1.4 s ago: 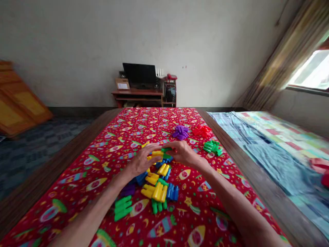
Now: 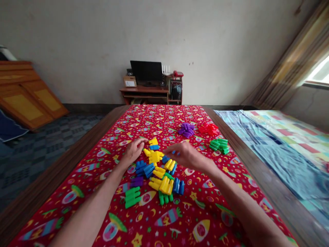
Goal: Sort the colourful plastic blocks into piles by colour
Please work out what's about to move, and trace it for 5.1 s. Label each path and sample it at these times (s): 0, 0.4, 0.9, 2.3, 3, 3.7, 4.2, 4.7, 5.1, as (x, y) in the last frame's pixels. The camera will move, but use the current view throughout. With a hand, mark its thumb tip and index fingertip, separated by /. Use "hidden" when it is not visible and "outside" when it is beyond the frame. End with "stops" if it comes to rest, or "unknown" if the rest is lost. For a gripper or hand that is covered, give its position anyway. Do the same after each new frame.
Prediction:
green plastic block: (133, 197) (133, 197) (133, 197) (133, 197) (129, 192) (234, 143) (227, 145) hidden hidden
green plastic block: (166, 198) (166, 198) (166, 198) (166, 198) (166, 198) (166, 198) (166, 198) (164, 204) (166, 178)
yellow plastic block: (166, 185) (165, 183) (165, 181) (134, 215) stops
right hand: (171, 154)/(168, 157) (154, 188)/(150, 186) (171, 180)/(169, 176) (193, 155)/(189, 158) (133, 202)/(131, 201) (236, 139)/(233, 139) (230, 136)/(227, 141) (167, 209)/(160, 200) (176, 176)/(174, 178)

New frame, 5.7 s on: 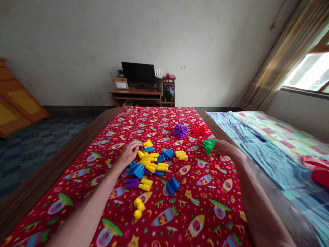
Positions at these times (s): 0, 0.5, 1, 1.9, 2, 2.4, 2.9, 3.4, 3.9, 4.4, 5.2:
purple plastic block: (132, 183) (132, 183) (132, 183) (132, 183) (132, 183) (132, 183) (132, 183) (132, 183) (132, 183) (119, 207) (168, 119)
purple plastic block: hidden hidden (140, 191) (140, 191) (140, 191) (140, 191) (145, 172) (149, 157) hidden hidden hidden
yellow plastic block: (181, 156) (169, 162) (152, 170) (172, 150) (178, 147) (184, 148) stops
left hand: (138, 147)/(142, 148) (138, 143)/(142, 137) (142, 146)/(149, 151) (146, 150)/(150, 153) (146, 150)/(150, 153) (145, 149)/(149, 149) (143, 147)/(147, 146) stops
right hand: (211, 153)/(219, 157) (173, 153)/(171, 145) (149, 174)/(144, 164) (173, 149)/(172, 151) (180, 145)/(179, 147) (156, 157)/(153, 153) (141, 190)/(143, 189) (150, 162)/(147, 159) unknown

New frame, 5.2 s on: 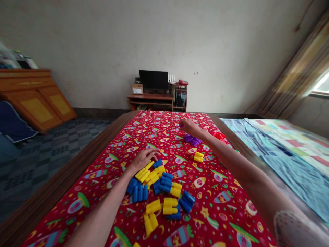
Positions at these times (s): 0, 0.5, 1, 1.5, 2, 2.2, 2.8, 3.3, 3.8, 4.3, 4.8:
purple plastic block: (182, 125) (187, 136) hidden hidden hidden hidden hidden hidden hidden hidden hidden
yellow plastic block: (160, 170) (160, 170) (160, 170) (160, 170) (164, 173) (174, 162) (198, 156) hidden hidden hidden hidden
yellow plastic block: (176, 189) (176, 189) (176, 189) (176, 189) (176, 189) (176, 189) (176, 189) (182, 183) (197, 167) (189, 163) (183, 164)
blue plastic block: (166, 187) (166, 187) (166, 187) (166, 187) (166, 187) (166, 187) (166, 187) (172, 182) (189, 164) (182, 160) (177, 160)
blue plastic block: (157, 163) (157, 163) (158, 166) (173, 164) (176, 169) stops
left hand: (156, 153)/(160, 152) (155, 153)/(160, 152) (155, 152)/(160, 150) (154, 153)/(159, 151) (155, 153)/(159, 151) (155, 153)/(160, 151) (154, 153)/(160, 150) (155, 153)/(160, 152) (155, 153)/(160, 152) (175, 160)/(176, 157) (175, 157)/(173, 158)

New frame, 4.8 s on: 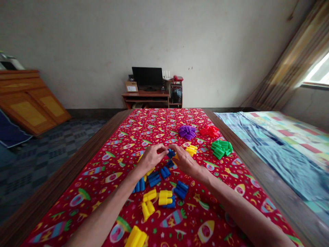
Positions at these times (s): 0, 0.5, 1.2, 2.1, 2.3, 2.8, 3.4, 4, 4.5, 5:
yellow plastic block: (176, 156) (182, 150) (185, 150) hidden hidden hidden hidden hidden hidden hidden
blue plastic block: (171, 154) (160, 167) hidden hidden hidden hidden hidden hidden hidden hidden
yellow plastic block: (149, 170) (149, 170) (149, 170) (153, 162) (160, 153) (190, 144) hidden hidden hidden hidden
yellow plastic block: (139, 169) (139, 169) (139, 169) (139, 169) (139, 169) (139, 169) (143, 169) (166, 157) (198, 148) hidden
left hand: (169, 151)/(167, 152) (157, 157)/(157, 157) (168, 157)/(170, 145) (152, 168)/(159, 160) (163, 158)/(165, 147) (153, 162)/(153, 154) (148, 161)/(153, 156) (168, 151)/(169, 150) (169, 170)/(174, 159) (161, 167)/(165, 166)
right hand: (174, 158)/(167, 149) (183, 147)/(181, 149) (167, 160)/(160, 154) (187, 143)/(187, 148) (179, 149)/(175, 145) (188, 147)/(183, 143) (191, 146)/(187, 144) (173, 157)/(170, 156) (200, 149)/(204, 149) (191, 157)/(193, 157)

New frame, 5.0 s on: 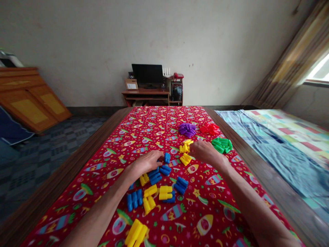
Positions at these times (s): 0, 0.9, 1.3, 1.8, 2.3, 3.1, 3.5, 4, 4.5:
yellow plastic block: (144, 179) (147, 176) (156, 170) (163, 165) (193, 147) hidden hidden hidden hidden
yellow plastic block: (166, 193) (159, 198) (179, 149) hidden hidden hidden hidden hidden hidden
yellow plastic block: (150, 191) (150, 191) (150, 191) (150, 191) (149, 192) (164, 168) (192, 145) hidden hidden
yellow plastic block: (149, 204) (149, 204) (149, 204) (149, 204) (149, 204) (149, 204) (154, 204) (160, 172) (192, 143)
left hand: (161, 164)/(165, 163) (147, 180)/(152, 175) (157, 175)/(160, 167) (164, 170)/(161, 155) (149, 195)/(156, 185) (163, 173)/(164, 162) (150, 210)/(158, 208) (162, 166)/(159, 158) (143, 238)/(163, 212)
right hand: (191, 153)/(192, 154) (164, 194)/(161, 195) (182, 152)/(185, 153) (171, 164)/(168, 158) (194, 150)/(192, 145) (164, 170)/(162, 168) (191, 143)/(192, 145) (160, 176)/(155, 167) (191, 145)/(190, 142)

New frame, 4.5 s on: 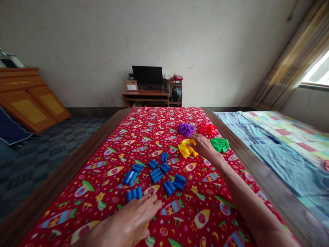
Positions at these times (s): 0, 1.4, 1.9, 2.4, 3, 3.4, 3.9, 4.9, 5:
left hand: (143, 231)/(162, 207) (146, 157)/(152, 153) (146, 157)/(154, 157) (147, 158)/(154, 157) (148, 159)/(154, 159) stops
right hand: (190, 144)/(189, 141) (187, 141)/(182, 136) (184, 143)/(180, 140) (173, 160)/(172, 161) (176, 155)/(176, 156) (173, 154)/(174, 155) (177, 152)/(176, 152) (164, 199)/(159, 181) (170, 194)/(163, 185)

